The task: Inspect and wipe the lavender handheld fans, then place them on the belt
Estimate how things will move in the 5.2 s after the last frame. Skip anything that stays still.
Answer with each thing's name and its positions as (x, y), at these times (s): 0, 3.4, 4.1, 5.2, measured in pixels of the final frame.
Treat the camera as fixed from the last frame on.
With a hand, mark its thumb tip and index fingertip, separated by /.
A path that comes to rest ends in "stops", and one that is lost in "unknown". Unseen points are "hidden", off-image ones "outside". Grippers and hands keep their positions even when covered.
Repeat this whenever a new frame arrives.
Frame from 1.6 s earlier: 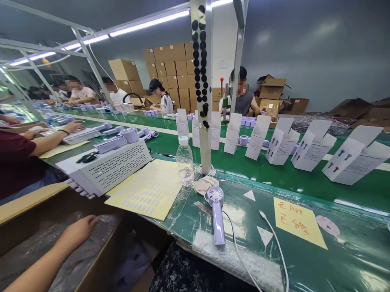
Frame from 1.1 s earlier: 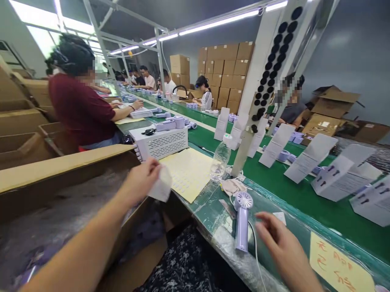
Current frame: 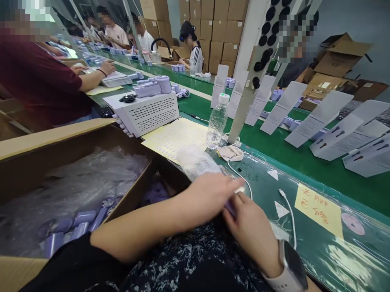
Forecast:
lavender handheld fan: hidden (112, 145) (229, 154) (216, 165)
lavender handheld fan: hidden (136, 137) (246, 148) (237, 152)
white charging cable: (249, 188) (255, 225) (242, 251) (221, 218)
left hand: (225, 189)/(237, 182) (115, 147)/(142, 141) (214, 138)/(238, 156) (195, 158)/(228, 174)
right hand: (227, 202)/(223, 195) (283, 190)/(285, 197) (240, 201)/(239, 219) (239, 195)/(237, 219)

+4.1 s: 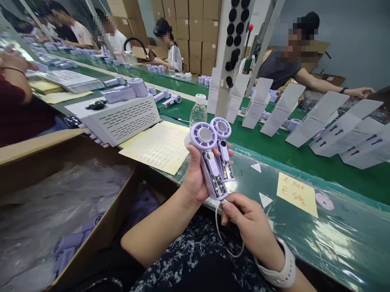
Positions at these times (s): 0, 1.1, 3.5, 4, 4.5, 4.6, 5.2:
lavender handheld fan: (207, 156) (193, 169) (181, 179) (199, 176) (218, 173) stops
lavender handheld fan: (223, 148) (214, 153) (202, 172) (244, 178) (258, 184) (252, 182) (257, 184)
white charging cable: (228, 250) (208, 220) (225, 205) (240, 219) stops
beige wiping cloth: hidden hidden (225, 152) (238, 153) stops
left hand: (190, 141)/(218, 156) (169, 165)/(208, 176) (161, 168)/(189, 194) unknown
right hand: (223, 201)/(225, 218) (223, 194)/(223, 218) (214, 138)/(216, 143) (233, 199)/(231, 176) (253, 194)/(246, 190) (248, 193)/(242, 189) (253, 195)/(246, 191)

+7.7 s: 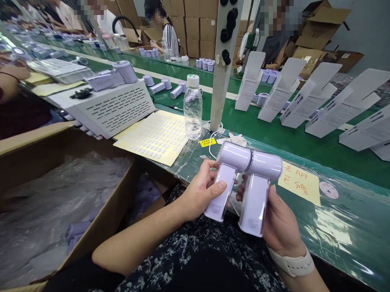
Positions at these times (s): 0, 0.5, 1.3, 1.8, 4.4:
lavender handheld fan: (227, 176) (235, 185) (232, 180) (211, 161) (205, 156)
lavender handheld fan: (259, 187) (270, 202) (264, 193) (239, 183) (229, 175)
left hand: (227, 183)/(221, 170) (231, 201)/(227, 174) (233, 200)/(230, 173) (207, 164)/(205, 159) (128, 140)/(130, 130)
right hand: (271, 180)/(250, 180) (285, 196)/(261, 192) (277, 194)/(265, 191) (244, 172)/(236, 174) (228, 174)/(222, 176)

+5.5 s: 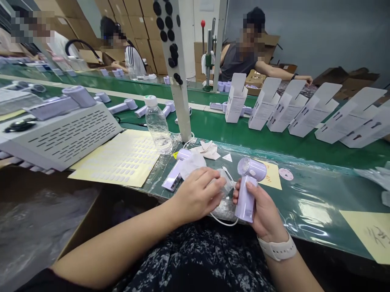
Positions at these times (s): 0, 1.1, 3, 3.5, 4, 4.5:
lavender handheld fan: (177, 169) (177, 169) (177, 169) (177, 169) (180, 166) (109, 222)
lavender handheld fan: (249, 187) (226, 184) (214, 198) (111, 229) hidden hidden
clear plastic bag: (204, 172) (204, 180) (212, 197) (113, 227) hidden hidden
clear plastic water bottle: (158, 127) (158, 127) (158, 127) (158, 127) (158, 127) (164, 155)
left hand: (220, 189)/(225, 180) (211, 172)/(215, 166) (163, 174)/(180, 150) (120, 234)/(126, 227) (178, 180)/(176, 171) (100, 242)/(128, 211)
right hand: (244, 181)/(241, 181) (229, 194)/(229, 182) (225, 212)/(221, 199) (187, 194)/(184, 184) (173, 151)/(181, 135) (159, 135)/(170, 139)

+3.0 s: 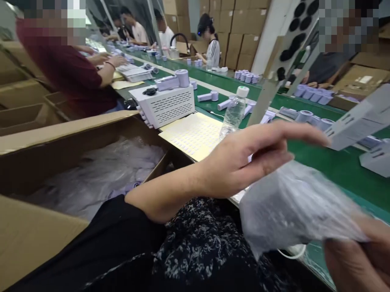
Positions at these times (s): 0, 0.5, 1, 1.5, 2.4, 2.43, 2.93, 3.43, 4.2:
lavender handheld fan: (238, 160) (238, 160) (239, 159) (185, 176) (206, 157) (205, 156) (195, 161) (236, 173) (238, 172)
lavender handheld fan: (296, 211) (172, 182) hidden hidden hidden hidden hidden hidden hidden
clear plastic bag: (292, 208) (173, 181) hidden hidden hidden hidden hidden hidden hidden
beige wiping cloth: (263, 156) (263, 156) (263, 156) (263, 156) (263, 156) (263, 156) (263, 156) (251, 172) (227, 204)
clear plastic water bottle: (234, 114) (234, 114) (234, 114) (236, 144) (266, 174) (261, 164) (236, 116) stops
left hand: (300, 166)/(323, 149) (176, 189)/(179, 186) (233, 171)/(232, 162) (177, 188)/(193, 176) (210, 170)/(213, 161) (209, 169)/(213, 160) (195, 155)/(207, 162) (232, 162)/(247, 196) (234, 162)/(240, 189)
right hand: (310, 233)/(310, 217) (262, 191)/(259, 179) (248, 144)/(257, 131) (246, 125)/(244, 131) (278, 146)/(261, 156) (276, 138)/(261, 148) (250, 136)/(255, 134) (257, 169)/(252, 170) (227, 200)/(221, 203)

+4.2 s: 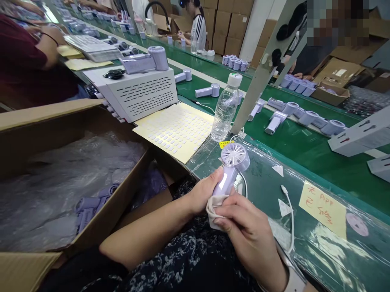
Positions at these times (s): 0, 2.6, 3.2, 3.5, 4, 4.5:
lavender handheld fan: (229, 177) hidden (342, 197) (351, 202) (370, 208) (333, 200)
beige wiping cloth: (216, 211) (253, 153) stops
left hand: (223, 164)/(230, 194) (218, 154)/(216, 148) (282, 211)/(297, 238) (281, 214)/(301, 249) (252, 190)/(280, 180) (261, 209)/(285, 221)

